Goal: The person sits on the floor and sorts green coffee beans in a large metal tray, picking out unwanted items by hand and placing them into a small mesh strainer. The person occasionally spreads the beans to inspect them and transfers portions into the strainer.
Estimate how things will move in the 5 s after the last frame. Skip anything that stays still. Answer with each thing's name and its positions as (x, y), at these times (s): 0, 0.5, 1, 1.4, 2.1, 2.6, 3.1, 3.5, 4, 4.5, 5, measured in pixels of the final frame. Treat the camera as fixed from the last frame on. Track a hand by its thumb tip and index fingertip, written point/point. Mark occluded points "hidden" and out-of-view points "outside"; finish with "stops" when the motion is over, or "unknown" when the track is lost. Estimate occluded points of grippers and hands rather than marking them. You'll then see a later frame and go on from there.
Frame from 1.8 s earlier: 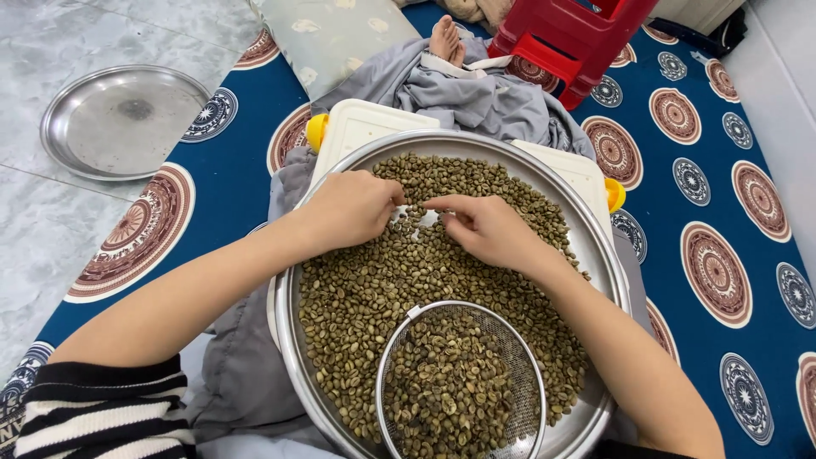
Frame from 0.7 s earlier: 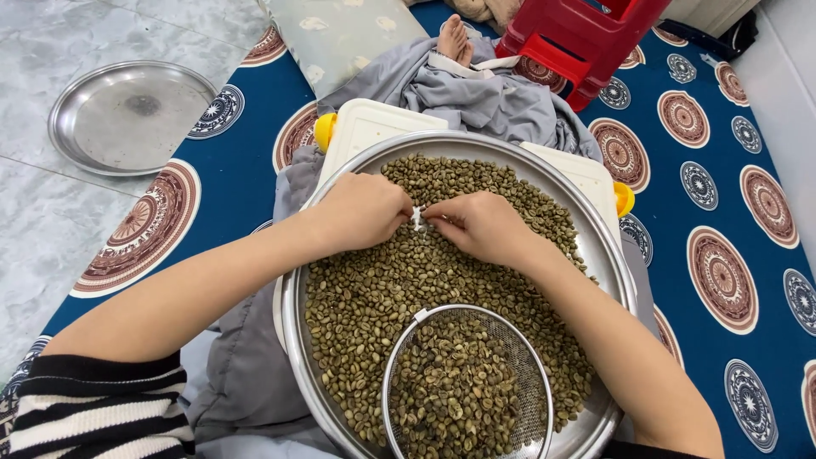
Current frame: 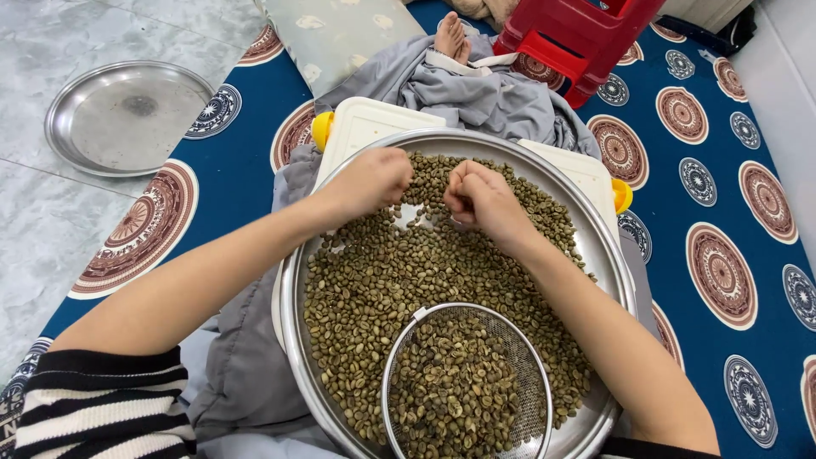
left hand: (408, 175)/(408, 185) (380, 172)/(389, 193) (403, 240)/(408, 235) (373, 182)/(372, 184) (396, 153)/(392, 164) (365, 180)/(368, 182) (384, 193)/(381, 189) (384, 148)/(388, 156) (387, 188)/(389, 188) (405, 184)/(400, 181) (420, 168)/(416, 176)
right hand: (456, 186)/(453, 189) (431, 214)/(418, 211) (476, 180)/(469, 174) (442, 199)/(427, 194) (445, 202)/(425, 192) (437, 237)/(408, 230) (450, 210)/(425, 193) (443, 213)/(415, 187) (448, 204)/(426, 187) (449, 189)/(430, 180) (453, 210)/(431, 193)

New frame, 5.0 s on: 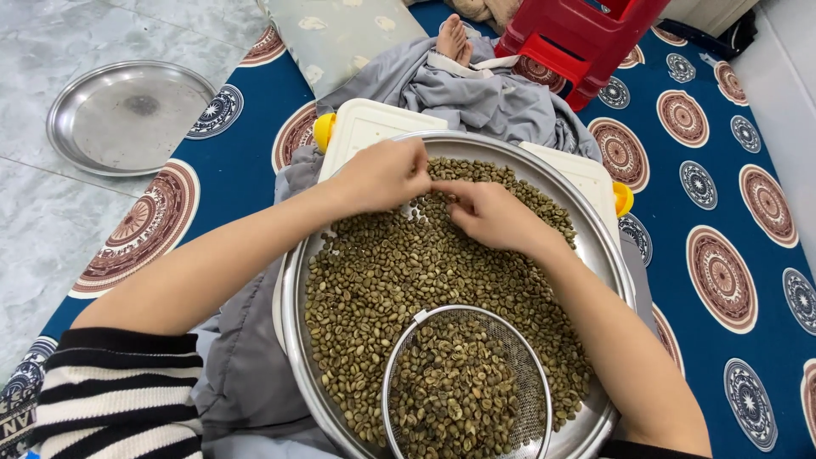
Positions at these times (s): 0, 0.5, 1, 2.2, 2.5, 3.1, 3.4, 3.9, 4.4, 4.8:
left hand: (423, 167)/(419, 175) (409, 170)/(423, 168) (406, 174)/(410, 175) (414, 148)/(415, 161) (410, 172)/(413, 170) (420, 179)/(416, 179) (427, 164)/(427, 165) (432, 178)/(429, 179) (437, 180)/(434, 175) (431, 141)/(437, 146)
right hand: (456, 209)/(433, 192) (468, 216)/(443, 208) (456, 187)/(439, 178) (433, 178)/(427, 172) (445, 171)/(445, 171) (502, 164)/(484, 159) (478, 210)/(455, 210) (487, 197)/(467, 195) (502, 189)/(482, 185) (497, 211)/(473, 215)

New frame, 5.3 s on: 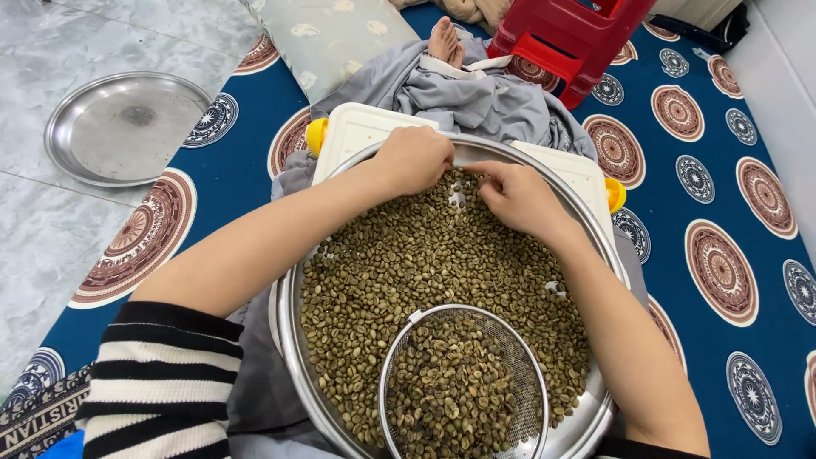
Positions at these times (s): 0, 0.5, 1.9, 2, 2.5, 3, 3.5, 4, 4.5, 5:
left hand: (441, 163)/(440, 162) (443, 162)/(445, 158) (432, 151)/(443, 163) (439, 161)/(446, 170) (432, 177)/(430, 177) (437, 183)/(435, 185) (437, 177)/(442, 180) (444, 177)/(438, 173) (451, 157)/(448, 168) (455, 171)/(450, 173)
right hand: (490, 184)/(468, 167) (487, 184)/(470, 168) (522, 133)/(520, 141) (527, 138)/(517, 139) (483, 174)/(475, 166) (473, 187)/(466, 182) (466, 184)/(462, 181) (494, 169)/(485, 167) (475, 179)/(473, 177) (504, 158)/(486, 157)

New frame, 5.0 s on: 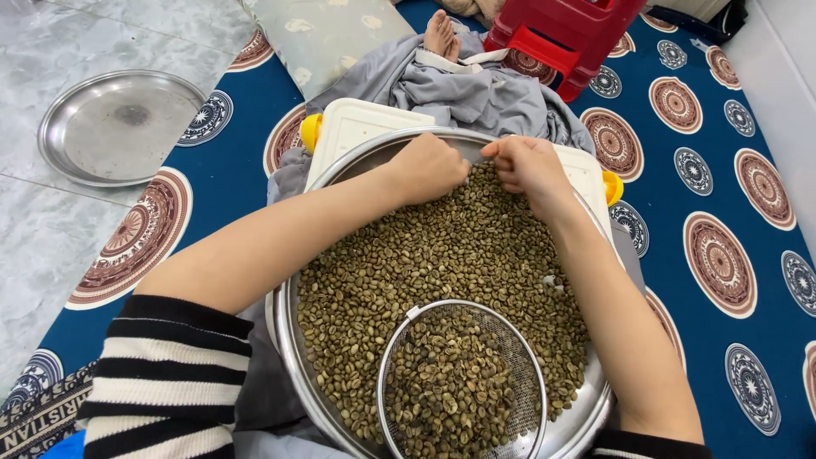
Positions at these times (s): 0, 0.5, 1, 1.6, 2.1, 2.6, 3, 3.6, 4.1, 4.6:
left hand: (452, 168)/(447, 170) (449, 173)/(443, 172) (457, 179)/(458, 178) (447, 139)/(450, 145) (443, 170)/(457, 177) (440, 178)/(453, 181) (436, 180)/(441, 192) (454, 194)/(451, 193) (443, 146)/(441, 153) (449, 200)/(457, 199)
right hand: (501, 154)/(483, 152) (475, 172)/(476, 177) (514, 137)/(517, 145) (520, 171)/(511, 174) (498, 177)/(493, 170) (487, 196)/(477, 192) (470, 192)/(466, 185) (502, 172)/(487, 176) (471, 206)/(463, 200) (483, 177)/(480, 175)

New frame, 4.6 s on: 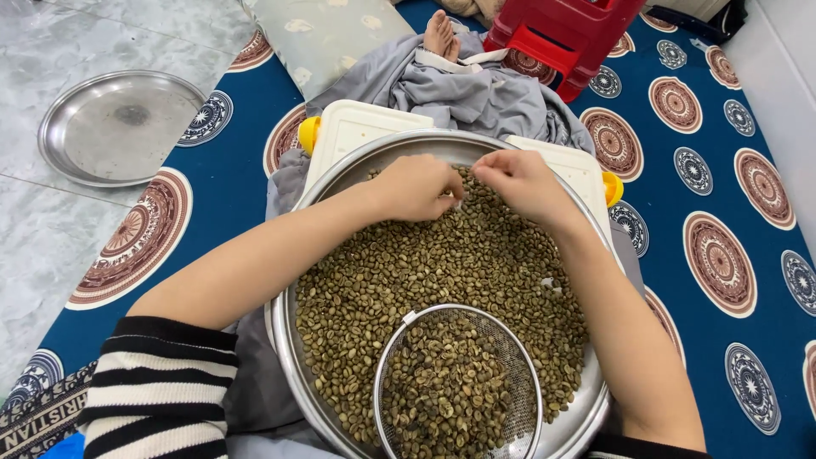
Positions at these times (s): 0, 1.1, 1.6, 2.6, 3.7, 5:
small handful of coffee beans: hidden (445, 164) hidden hidden hidden (426, 175)
left hand: (447, 199)/(455, 198) (464, 174)/(455, 177) (463, 188)/(473, 196) (448, 162)/(452, 180) (432, 220)/(430, 222) (441, 193)/(447, 194)
right hand: (481, 176)/(478, 173) (477, 204)/(480, 201) (499, 190)/(495, 185) (499, 205)/(498, 203) (490, 198)/(488, 191) (474, 221)/(471, 218)

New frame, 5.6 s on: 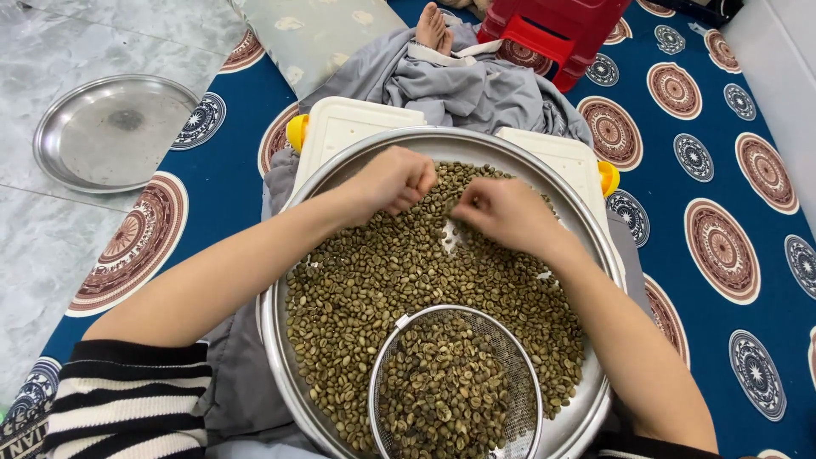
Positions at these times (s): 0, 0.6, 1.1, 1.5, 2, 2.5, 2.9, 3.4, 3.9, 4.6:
left hand: (420, 181)/(421, 191) (417, 152)/(411, 154) (435, 152)/(427, 184) (440, 173)/(437, 189) (438, 180)/(437, 192) (442, 215)/(447, 217) (422, 194)/(424, 193) (435, 167)/(440, 172) (435, 167)/(435, 175) (428, 197)/(440, 204)
right hand: (458, 209)/(463, 208) (486, 213)/(483, 210) (479, 225)/(475, 220) (469, 224)/(464, 216) (460, 221)/(453, 211) (501, 170)/(498, 175) (484, 198)/(473, 205) (500, 170)/(480, 162) (477, 201)/(460, 188) (480, 218)/(474, 215)

